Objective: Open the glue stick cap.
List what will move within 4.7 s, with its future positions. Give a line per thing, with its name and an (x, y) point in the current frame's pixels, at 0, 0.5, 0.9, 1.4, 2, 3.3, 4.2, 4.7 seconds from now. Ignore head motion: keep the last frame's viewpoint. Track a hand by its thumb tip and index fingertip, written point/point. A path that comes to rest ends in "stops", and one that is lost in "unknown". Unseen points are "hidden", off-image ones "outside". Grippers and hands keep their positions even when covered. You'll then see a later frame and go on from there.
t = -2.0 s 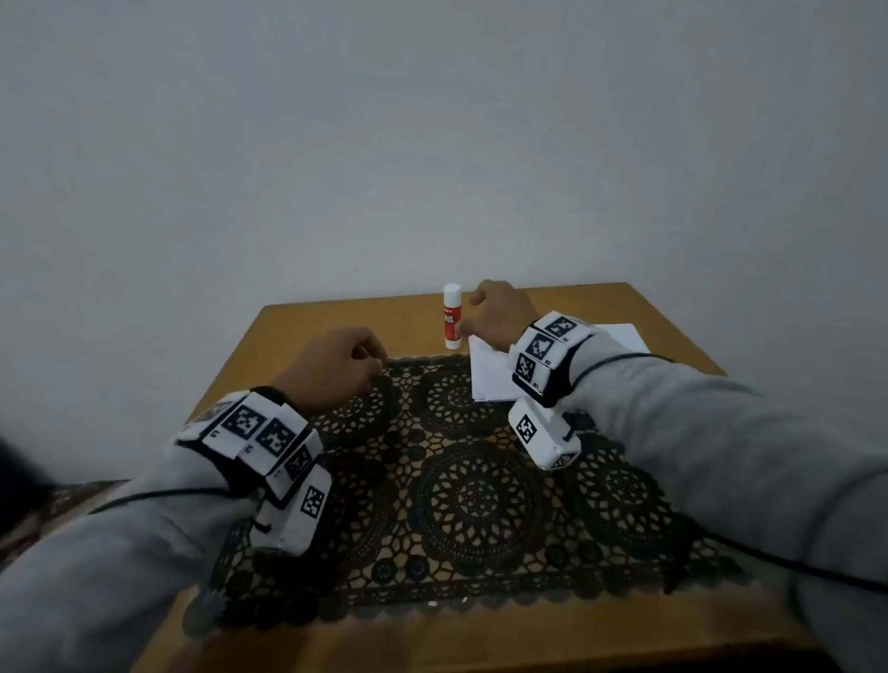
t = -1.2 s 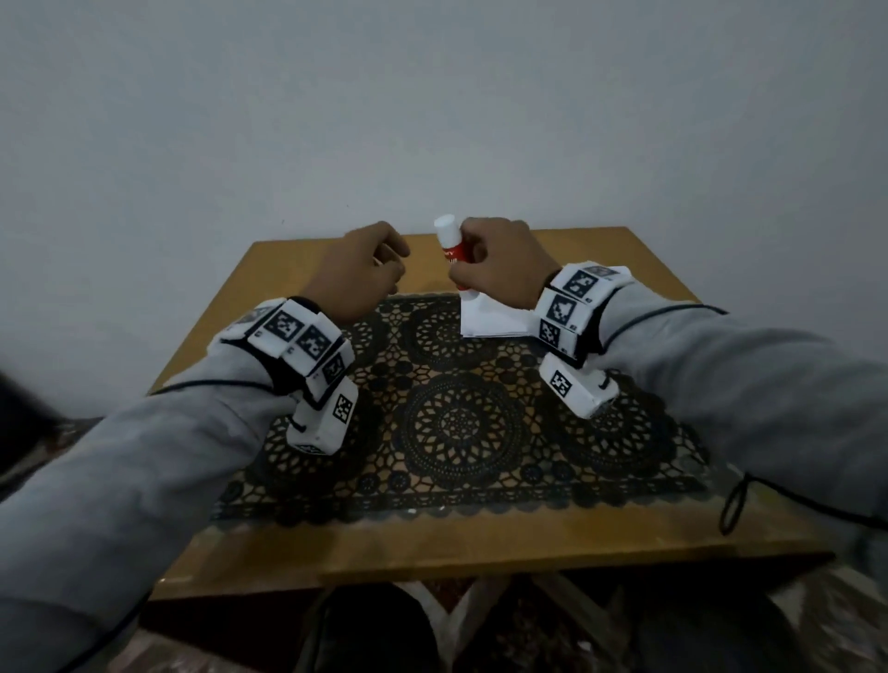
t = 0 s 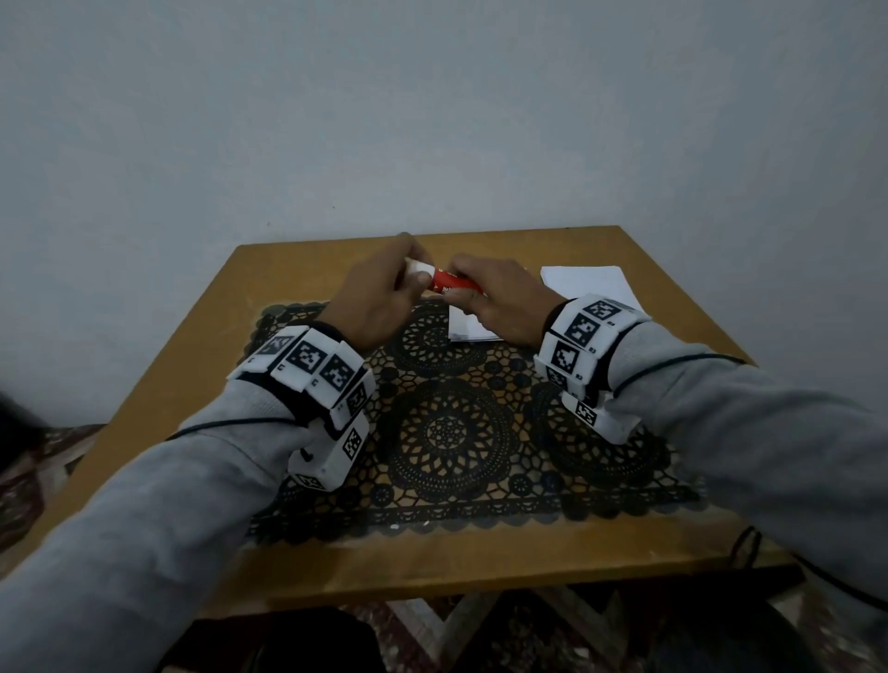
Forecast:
red and white glue stick: (451, 282) (453, 282) (453, 276) (454, 272) (459, 263) (460, 265) (462, 268) (453, 275)
white glue stick cap: (419, 271) (423, 274) (418, 266) (422, 265) (425, 251) (424, 258) (430, 268) hidden
left hand: (426, 267)/(425, 273) (411, 246)/(411, 267) (434, 263)/(426, 266) (427, 266)/(427, 262) (417, 257)/(421, 239) (438, 243)/(425, 268) (430, 239)/(421, 290) (425, 245)/(418, 282)
right hand: (442, 290)/(449, 290) (445, 293)/(451, 287) (445, 282)/(454, 284) (449, 279)/(456, 283) (448, 272)/(455, 270) (453, 273)/(455, 267) (451, 277)/(452, 260) (441, 281)/(444, 275)

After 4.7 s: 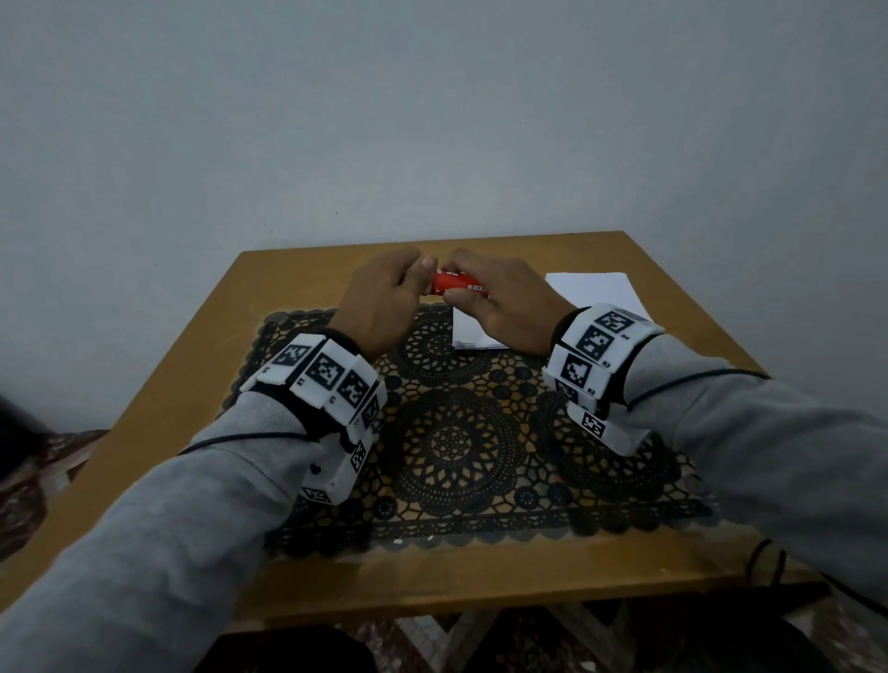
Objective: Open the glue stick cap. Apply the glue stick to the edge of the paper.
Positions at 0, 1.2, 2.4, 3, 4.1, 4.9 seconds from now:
red and white glue stick: (457, 283) (447, 286) (453, 282) (466, 259) (461, 268) (429, 270)
left hand: (428, 253)/(421, 290) (427, 234)/(410, 283) (318, 244)/(291, 266) (298, 295)/(298, 286) (319, 281)/(322, 259) (425, 262)/(423, 262)
right hand: (445, 289)/(447, 283) (428, 286)/(446, 299) (432, 289)/(448, 292) (447, 261)/(462, 268) (447, 275)/(453, 274) (457, 291)/(459, 302)

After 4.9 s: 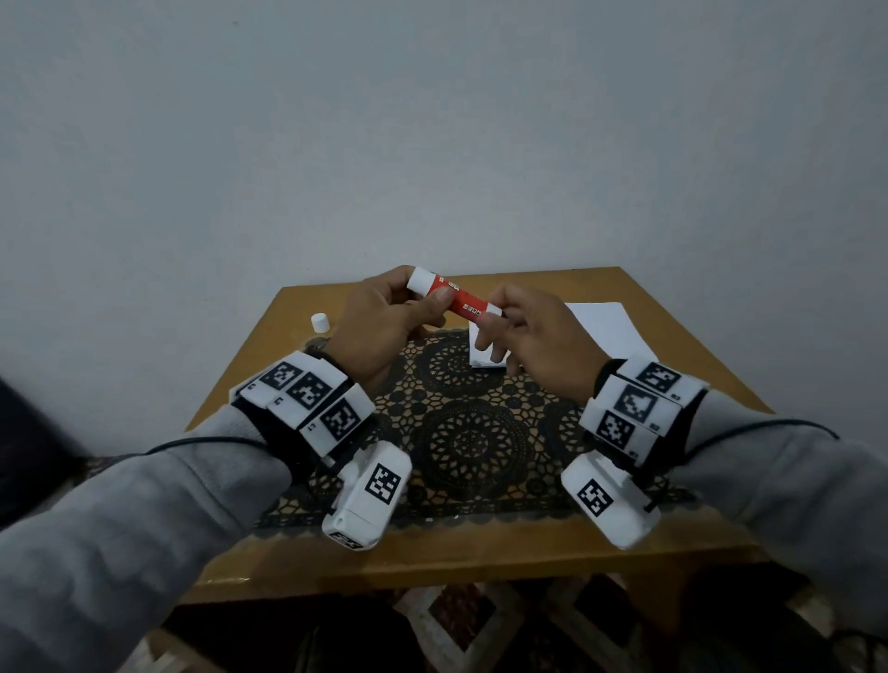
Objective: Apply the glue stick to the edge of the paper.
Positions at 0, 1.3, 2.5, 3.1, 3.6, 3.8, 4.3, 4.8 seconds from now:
red and white glue stick: (455, 297) (466, 310) (473, 313) (545, 259) (553, 269) (556, 274) (556, 265) (532, 290)
white paper sheet: (490, 347) (490, 347) (490, 347) (490, 347) (538, 326) (541, 326) (536, 324) (496, 416)
left hand: (453, 290)/(450, 290) (463, 302)/(461, 300) (472, 302)/(472, 309) (512, 345)/(509, 334) (509, 340)/(510, 351) (509, 346)/(507, 350) (497, 341)/(497, 346) (409, 401)/(437, 414)
right hand: (477, 313)/(478, 322) (497, 313)/(484, 336) (486, 320)/(478, 325) (554, 268)/(547, 277) (563, 275)/(554, 283) (566, 280)/(560, 287) (567, 271)/(561, 282) (542, 293)/(542, 302)

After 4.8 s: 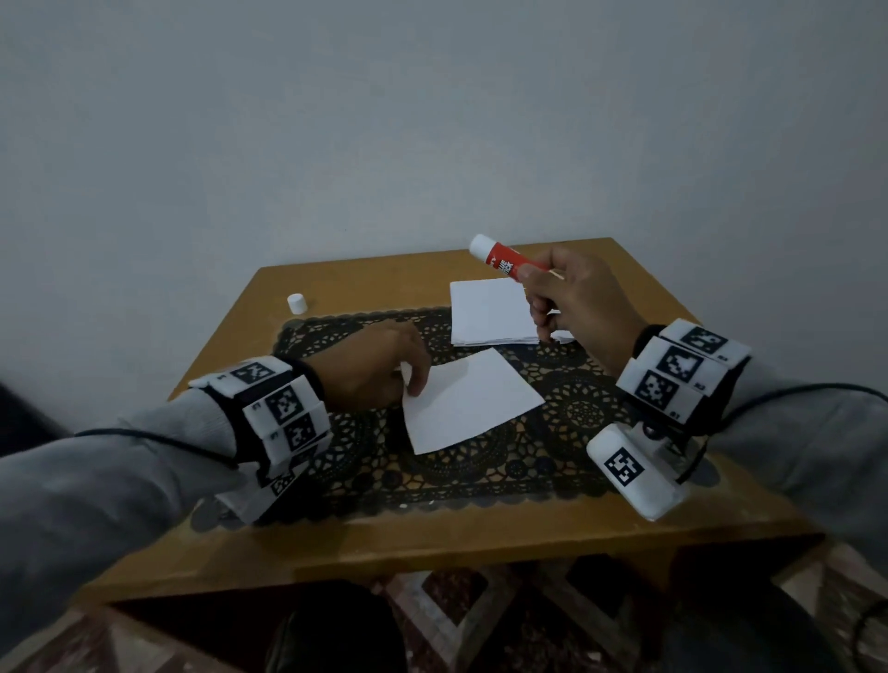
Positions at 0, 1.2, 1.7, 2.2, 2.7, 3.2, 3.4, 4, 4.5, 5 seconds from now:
red and white glue stick: (509, 262) (401, 352) (401, 351) (440, 347) (498, 337) (516, 317) (496, 333) (488, 339) (494, 350) (501, 378)
white paper sheet: (468, 398) (407, 394) (409, 398) (421, 400) (448, 402) (446, 404) (445, 407) (434, 408) stops
left hand: (385, 383)/(414, 396) (446, 469)/(470, 420) (452, 466)/(471, 421) (453, 466)/(468, 426) (424, 427)/(465, 407) (428, 425)/(464, 408) (429, 425)/(472, 399) stops
right hand: (520, 265)/(520, 275) (386, 341)/(408, 342) (383, 351)/(395, 339) (421, 339)/(431, 318) (480, 330)/(493, 319) (499, 307)/(522, 308) (480, 319)/(500, 319) (472, 327)/(494, 327) (473, 337)/(493, 332) (480, 370)/(497, 363)

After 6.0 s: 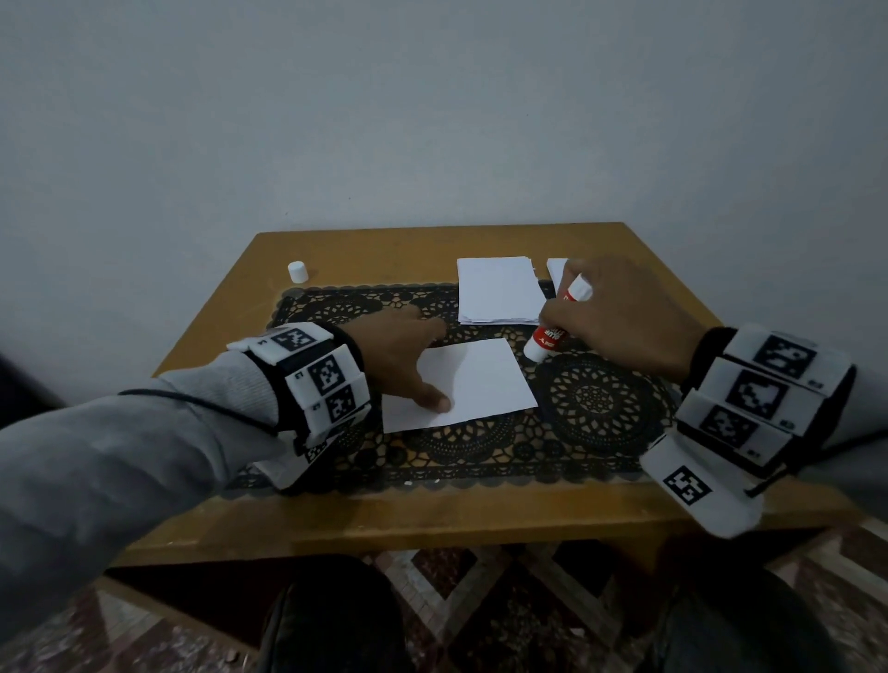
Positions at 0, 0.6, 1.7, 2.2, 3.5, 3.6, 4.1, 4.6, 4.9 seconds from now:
red and white glue stick: (556, 321) (562, 314) (497, 322) (492, 329) (473, 392) (473, 392) (529, 341) (537, 347) (538, 347)
white paper sheet: (455, 383) (456, 374) (432, 380) stops
left hand: (450, 407)/(440, 342) (450, 377)/(444, 343) (431, 387)/(449, 339) (432, 388)/(448, 342) (431, 388)/(449, 344) (430, 387)/(449, 344) (429, 389)/(452, 317) (429, 386)/(435, 331) (429, 383)/(439, 329)
right hand: (540, 304)/(565, 313) (547, 306)/(562, 301) (496, 308)/(493, 311) (485, 315)/(484, 321) (455, 379)/(462, 389) (458, 379)/(465, 390) (528, 319)/(535, 342) (534, 325)/(540, 346) (538, 323)/(543, 342)

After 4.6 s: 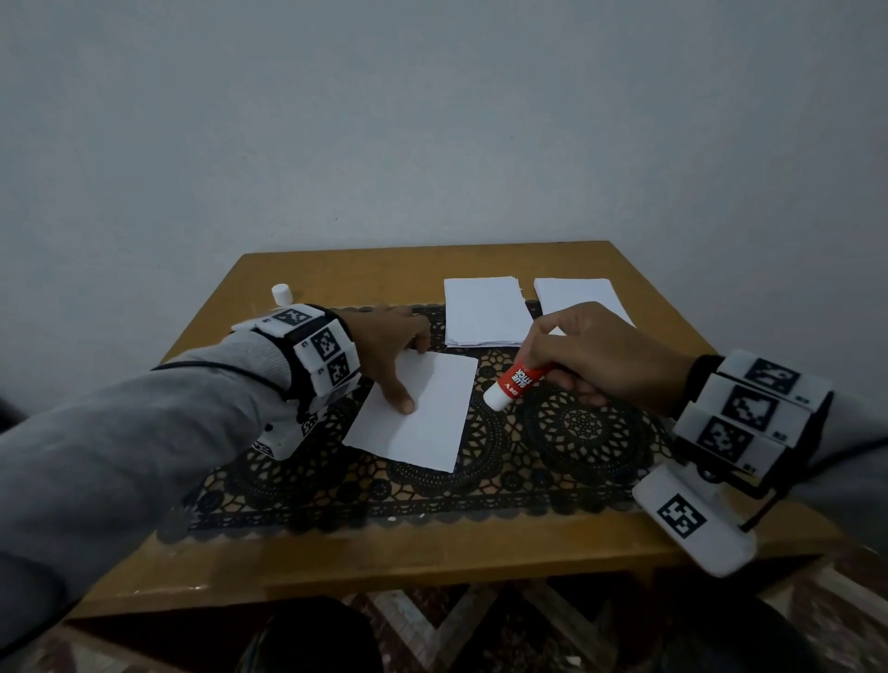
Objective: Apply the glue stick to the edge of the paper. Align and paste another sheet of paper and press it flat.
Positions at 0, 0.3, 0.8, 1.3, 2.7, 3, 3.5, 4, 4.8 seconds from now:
red and white glue stick: (523, 373) (524, 373) (520, 380) (524, 360) (493, 407) (534, 307) (540, 240) (431, 259) (423, 270)
white paper sheet: (416, 408) (416, 408) (415, 424) (435, 389) (424, 411) stops
left hand: (415, 413)/(421, 355) (414, 409)/(425, 353) (422, 390)/(422, 362) (401, 369)/(417, 361) (415, 428)/(448, 393) (411, 426)/(447, 394) (409, 429)/(416, 411) stops
right hand: (520, 351)/(526, 372) (524, 349)/(529, 368) (521, 356)/(527, 376) (522, 338)/(532, 361) (475, 394)/(490, 405) (546, 315)/(529, 312) (524, 252)/(542, 241) (422, 281)/(428, 259) (420, 287)/(429, 257)

